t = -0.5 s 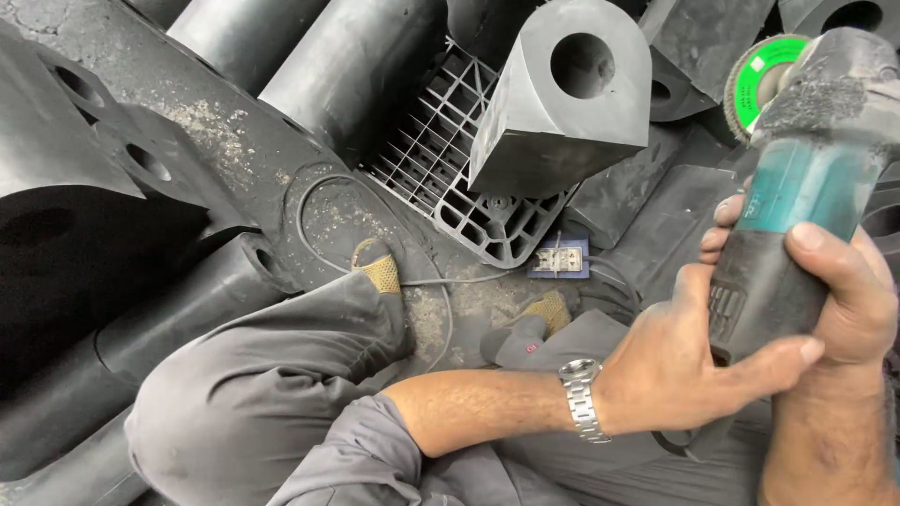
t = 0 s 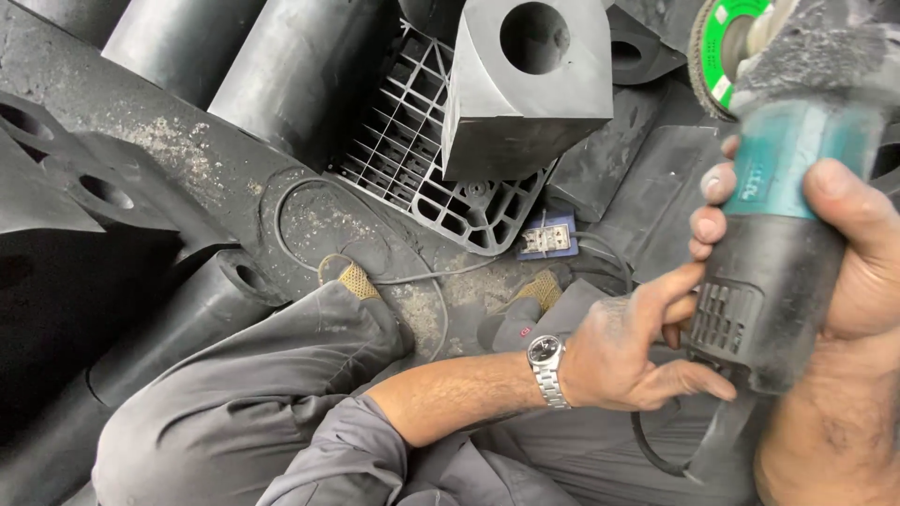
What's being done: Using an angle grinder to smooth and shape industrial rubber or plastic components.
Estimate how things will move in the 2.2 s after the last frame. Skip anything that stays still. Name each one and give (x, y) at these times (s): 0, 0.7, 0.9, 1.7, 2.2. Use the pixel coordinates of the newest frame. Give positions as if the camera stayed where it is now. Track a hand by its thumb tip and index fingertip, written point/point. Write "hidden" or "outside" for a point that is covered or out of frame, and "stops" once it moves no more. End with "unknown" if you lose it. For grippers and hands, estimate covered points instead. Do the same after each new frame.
teal and black angle grinder with green disc: (795, 190) (659, 179) (631, 180) (611, 170) (604, 174)
left hand: (723, 407)/(694, 264) (653, 247)/(657, 212) (627, 240)/(648, 204) (612, 231)/(638, 203) (596, 233)/(624, 202)
right hand: (833, 173)/(745, 169) (660, 174)/(616, 171) (629, 174)/(600, 175) (609, 165)/(589, 165) (588, 167)/(572, 168)

